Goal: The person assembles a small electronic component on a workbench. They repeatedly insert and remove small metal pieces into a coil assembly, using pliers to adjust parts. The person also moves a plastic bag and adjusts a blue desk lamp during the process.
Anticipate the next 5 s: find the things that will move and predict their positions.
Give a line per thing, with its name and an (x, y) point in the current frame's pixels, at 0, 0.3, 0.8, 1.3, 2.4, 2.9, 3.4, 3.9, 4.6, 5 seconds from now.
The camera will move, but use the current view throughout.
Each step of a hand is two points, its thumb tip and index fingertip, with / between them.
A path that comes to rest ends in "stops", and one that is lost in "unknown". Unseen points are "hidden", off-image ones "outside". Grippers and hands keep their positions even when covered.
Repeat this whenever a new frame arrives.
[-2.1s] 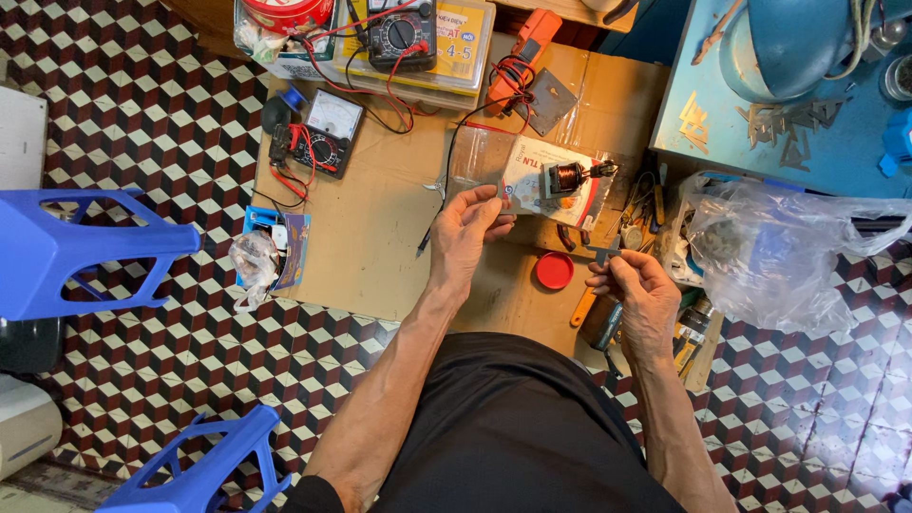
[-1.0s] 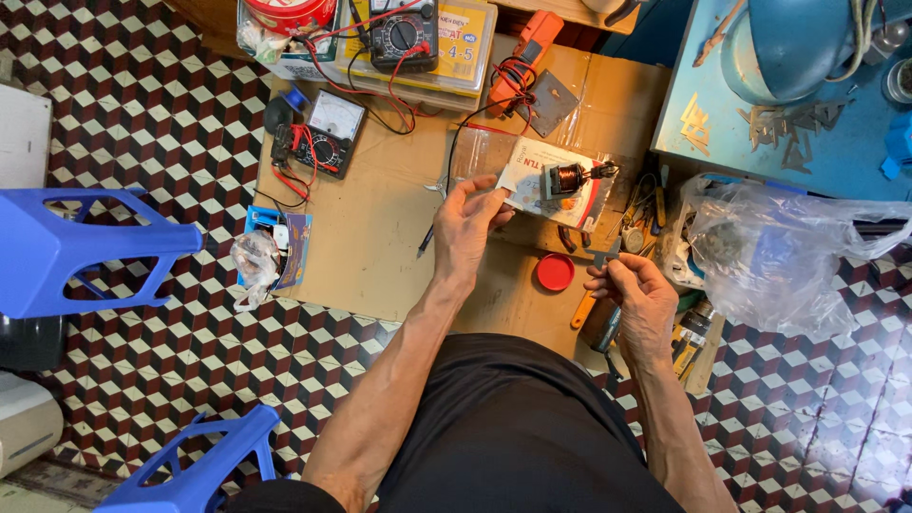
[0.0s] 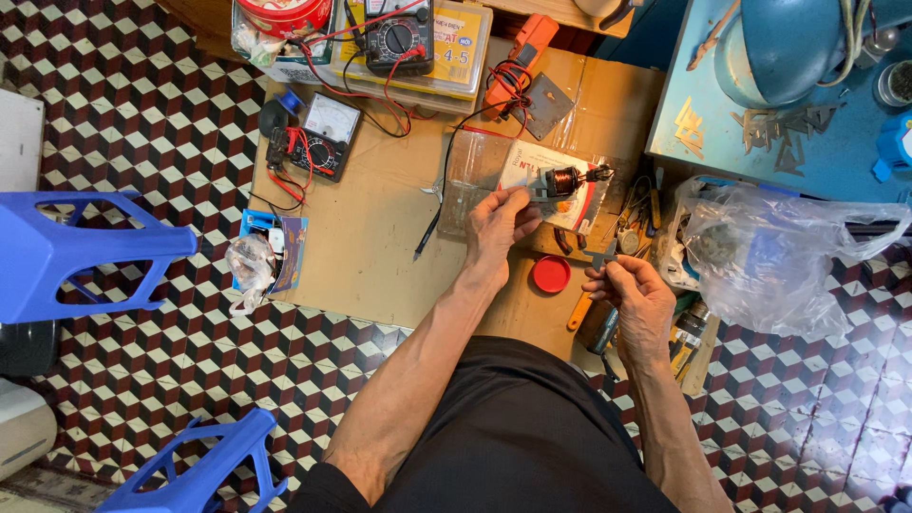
flat grey metal lamination: (600, 259) (600, 259) (609, 236) (608, 251) (636, 264) (642, 244) (638, 251) (660, 236) (680, 199) (679, 213)
thin metal lamination piece: hidden hidden hidden hidden hidden hidden (691, 244) (676, 237) (684, 203) (680, 216)
left hand: (524, 193)/(526, 191) (533, 195)/(535, 194) (542, 226)/(535, 203) (583, 243)/(592, 252) (625, 264)/(621, 254) (643, 254)/(646, 240) (624, 248)/(627, 244) (654, 243)/(657, 232) (669, 206)/(667, 191) (665, 206)/(667, 194)
right hand: (617, 266)/(610, 258) (618, 265)/(609, 258) (630, 246)/(617, 242) (633, 258)/(616, 256) (694, 128)/(707, 119) (715, 113)/(713, 115) (720, 232)/(700, 235) (699, 234)/(683, 230) (696, 216)/(700, 206) (692, 225)/(691, 209)

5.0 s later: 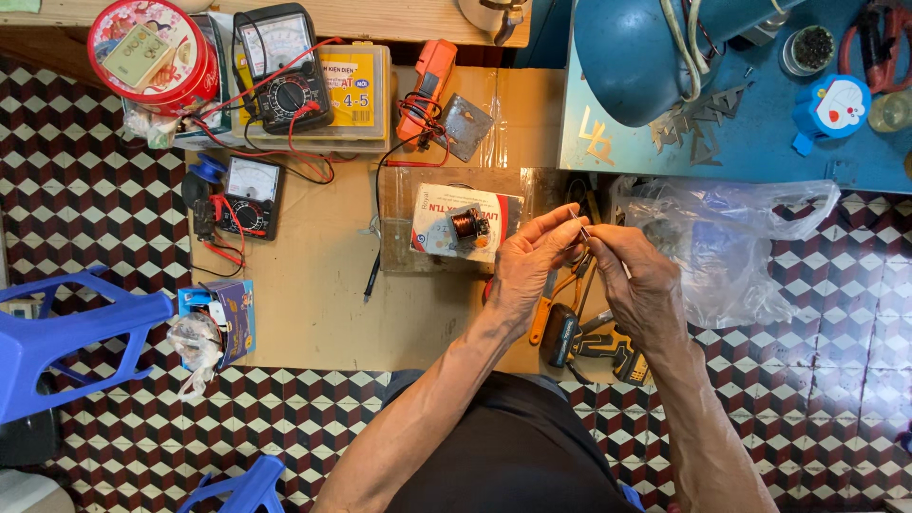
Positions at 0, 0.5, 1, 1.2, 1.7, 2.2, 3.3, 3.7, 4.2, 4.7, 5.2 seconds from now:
flat grey metal lamination: (583, 231) (591, 246) (583, 272) (577, 278) (546, 304) (542, 289) (478, 219) (474, 224) hidden hidden hidden
thin metal lamination piece: (584, 234) (594, 247) (586, 275) (580, 281) (554, 311) (544, 291) (481, 221) (476, 226) hidden hidden hidden
left hand: (568, 225)/(575, 208) (569, 237)/(580, 234) (561, 261)/(575, 254) (557, 269)/(570, 262) (520, 294)/(530, 288) (515, 294)/(532, 293) (467, 257)/(444, 216) (462, 260)/(441, 218) (464, 259)/(443, 215) stops
right hand: (594, 245)/(589, 228) (615, 254)/(602, 249) (608, 276)/(595, 275) (601, 286)/(592, 283) (571, 302)/(559, 294) (562, 291)/(553, 282) (488, 210)/(483, 214) (481, 215)/(477, 213) (488, 222)/(483, 213) (482, 241)/(480, 228) (488, 258)/(482, 227)

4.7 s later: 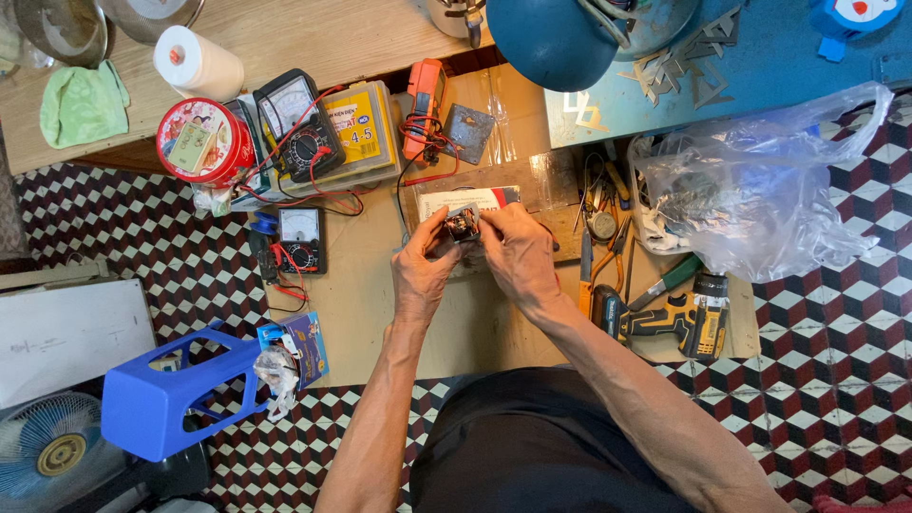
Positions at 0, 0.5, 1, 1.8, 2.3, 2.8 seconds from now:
left hand: (466, 246)/(446, 206) (468, 242)/(451, 207) (474, 241)/(446, 192) (525, 286)/(484, 241) (531, 287)/(495, 246) (539, 283)/(510, 246)
right hand: (486, 225)/(482, 213) (494, 241)/(483, 212) (578, 122)/(592, 85) (662, 44)/(677, 41) (660, 63)/(671, 25) (711, 66)/(735, 39)

